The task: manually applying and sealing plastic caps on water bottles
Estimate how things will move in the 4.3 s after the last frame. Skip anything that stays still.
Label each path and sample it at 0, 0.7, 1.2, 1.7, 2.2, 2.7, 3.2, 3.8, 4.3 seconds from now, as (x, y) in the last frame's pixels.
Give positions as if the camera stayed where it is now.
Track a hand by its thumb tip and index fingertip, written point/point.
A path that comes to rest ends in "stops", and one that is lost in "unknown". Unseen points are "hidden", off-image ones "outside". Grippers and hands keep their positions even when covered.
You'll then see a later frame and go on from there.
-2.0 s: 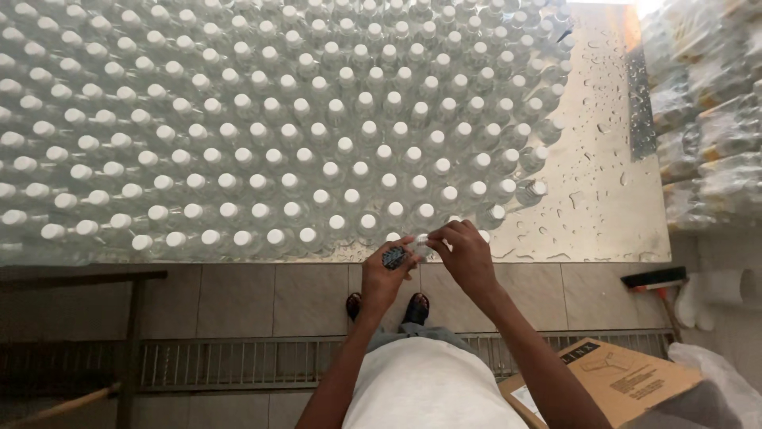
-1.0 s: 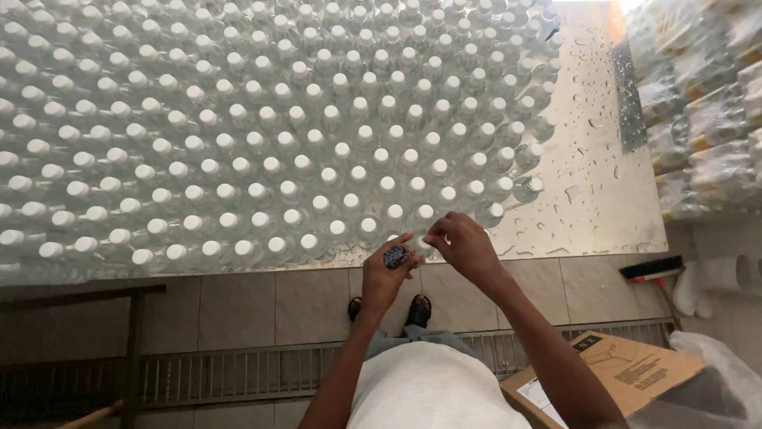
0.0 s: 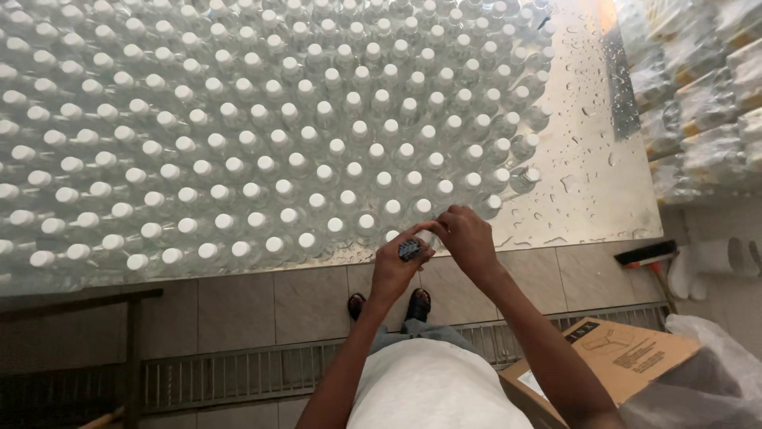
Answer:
bundle of printed plastic cap seals: (410, 249) (407, 261) (409, 268) (408, 269) (410, 272) (395, 269) (457, 267) (559, 217) (554, 201)
clear plastic cap seal: hidden hidden hidden hidden hidden hidden hidden (577, 207) (585, 185)
left hand: (435, 250)/(429, 234) (427, 261)/(417, 232) (427, 265)/(422, 244) (428, 265)/(424, 255) (425, 266)/(424, 262) (423, 273)/(416, 264) (488, 283)/(474, 273) (583, 210)/(573, 216) (577, 191)/(569, 196)
right hand: (430, 225)/(439, 229) (422, 244)/(432, 231) (419, 245)/(432, 232) (422, 247)/(427, 226) (421, 245)/(429, 227) (443, 256)/(438, 251) (477, 262)/(474, 262) (585, 199)/(575, 202) (602, 177)/(588, 172)

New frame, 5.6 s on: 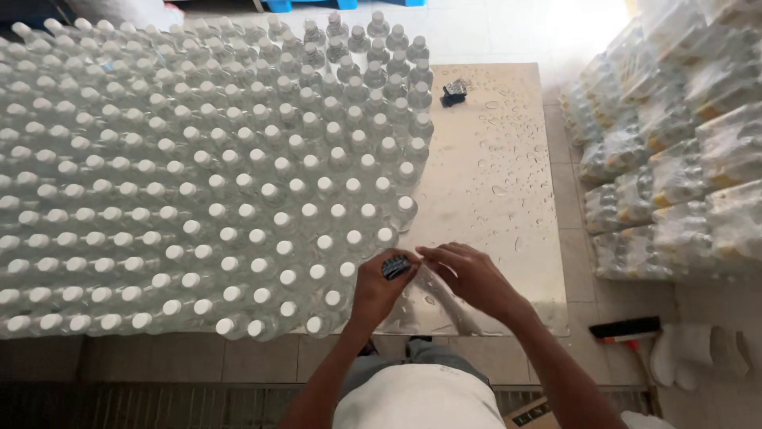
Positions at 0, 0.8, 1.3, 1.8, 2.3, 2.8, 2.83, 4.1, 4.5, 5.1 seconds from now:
bundle of printed plastic cap seals: (395, 267) (380, 201) (385, 192) (389, 200) (391, 202) (392, 203) (392, 203) (377, 238) (369, 248) (356, 267)
clear plastic cap seal: (418, 256) (402, 189) (406, 190) (404, 199) (406, 200) (406, 202) (406, 202) hidden (401, 206) (401, 206)
left hand: (424, 268)/(421, 261) (396, 203)/(395, 193) (399, 196)/(398, 187) (398, 202)/(400, 194) (400, 207)/(399, 197) (399, 206)/(396, 198) (398, 206)/(395, 199) (402, 239)/(394, 227) (392, 244)/(390, 237) (378, 262)/(379, 259)
right hand: (431, 266)/(416, 257) (407, 190)/(408, 189) (411, 189)/(410, 195) (404, 200)/(405, 197) (400, 212)/(405, 192) (398, 213)/(403, 192) (398, 213)/(403, 192) (388, 225)/(388, 215) (399, 220)/(402, 214) (408, 220)/(422, 197)

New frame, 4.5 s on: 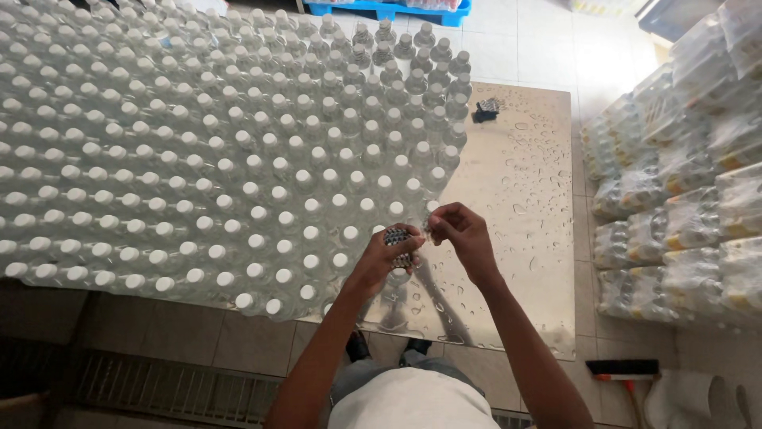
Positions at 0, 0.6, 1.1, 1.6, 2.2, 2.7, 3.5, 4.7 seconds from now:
bundle of printed plastic cap seals: (398, 242) (383, 259) (383, 263) (382, 262) (385, 258) (382, 252) (388, 229) hidden
clear plastic cap seal: hidden (414, 248) (413, 253) (411, 249) (413, 253) (414, 248) (408, 229) (409, 227)
left hand: (422, 240)/(419, 234) (407, 256)/(406, 254) (407, 261)/(407, 261) (407, 257)/(406, 257) (411, 260)/(408, 254) (407, 253)/(403, 249) (409, 235)/(408, 223) (402, 235)/(397, 234)
right hand: (431, 219)/(433, 214) (437, 221)/(453, 201) (422, 216)/(432, 199) (422, 216)/(431, 201) (416, 251)/(410, 234) (417, 250)/(417, 231) (410, 234)/(417, 230) (414, 227)/(411, 222)

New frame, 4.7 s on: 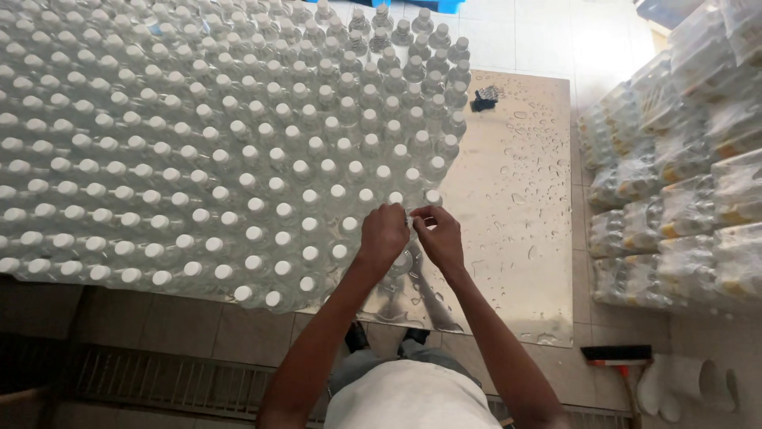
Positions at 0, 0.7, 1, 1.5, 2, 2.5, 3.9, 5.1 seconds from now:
bundle of printed plastic cap seals: hidden (393, 214) (394, 215) (392, 220) (399, 226) (385, 221) (313, 276) (354, 253)
left hand: (402, 227)/(398, 226) (398, 223)/(391, 226) (402, 217)/(397, 222) (410, 231)/(403, 221) (414, 231)/(400, 243) (401, 231)/(395, 221) (337, 268)/(338, 260) (362, 253)/(361, 236)
right hand: (415, 220)/(411, 215) (411, 230)/(413, 208) (407, 232)/(412, 216) (409, 239)/(417, 220) (406, 237)/(414, 222) (409, 244)/(421, 215) (367, 248)/(377, 241) (364, 249)/(361, 243)

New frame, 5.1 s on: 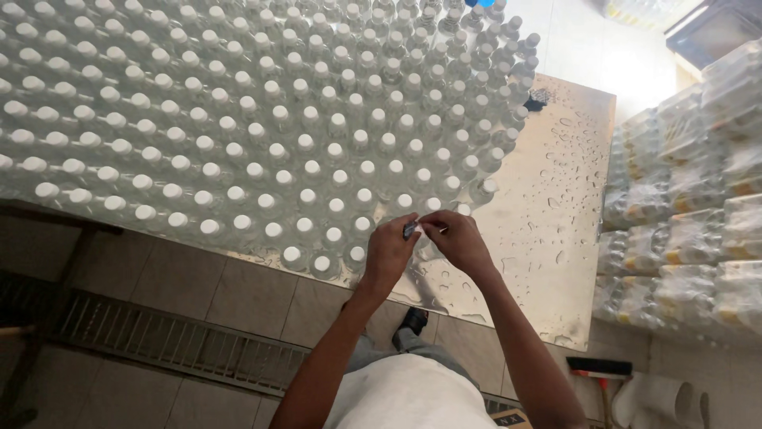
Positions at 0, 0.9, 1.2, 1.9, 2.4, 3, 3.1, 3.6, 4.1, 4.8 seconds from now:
bundle of printed plastic cap seals: (408, 230) (411, 222) (412, 224) (418, 224) (404, 221) (382, 217) (388, 224) (388, 229) (404, 221) (411, 205)
clear plastic cap seal: hidden hidden hidden hidden hidden hidden hidden (407, 223) (439, 214) (441, 207)
left hand: (418, 231)/(417, 214) (420, 224)/(423, 215) (419, 231)/(422, 217) (416, 230)/(417, 224) (415, 226)/(416, 222) (391, 200)/(401, 200) (388, 194)/(403, 204) (400, 215)/(404, 215) (429, 227)/(426, 219) (441, 210)/(431, 201)
right hand: (423, 227)/(420, 221) (423, 225)/(423, 216) (423, 240)/(426, 226) (424, 244)/(423, 224) (422, 248)/(423, 229) (413, 221)/(421, 209) (397, 223)/(402, 214) (403, 226)/(413, 216) (439, 223)/(441, 219) (445, 214)/(446, 208)

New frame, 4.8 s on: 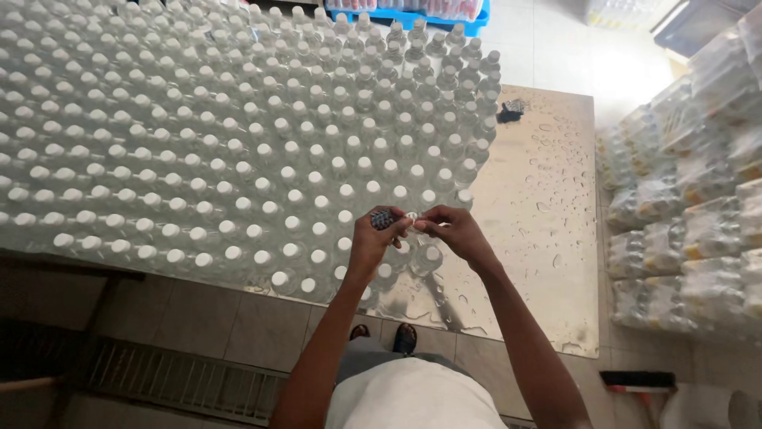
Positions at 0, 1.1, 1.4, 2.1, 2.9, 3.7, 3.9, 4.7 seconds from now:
bundle of printed plastic cap seals: (382, 220) (394, 199) (396, 202) (397, 201) (401, 194) (396, 195) (395, 194) (395, 210)
clear plastic cap seal: (412, 219) (412, 208) (411, 209) (414, 207) (415, 200) (415, 204) (412, 207) (410, 217)
left hand: (410, 222)/(402, 215) (407, 211)/(407, 204) (406, 211)/(407, 205) (408, 209)/(407, 203) (414, 198)/(408, 199) (407, 207)/(406, 202) (409, 207)/(407, 200) (404, 218)/(404, 212)
right hand: (415, 225)/(418, 220) (412, 220)/(414, 204) (407, 216)/(410, 204) (413, 213)/(412, 203) (416, 209)/(415, 197) (418, 215)/(421, 210) (414, 216)/(417, 213) (407, 222)/(416, 211)

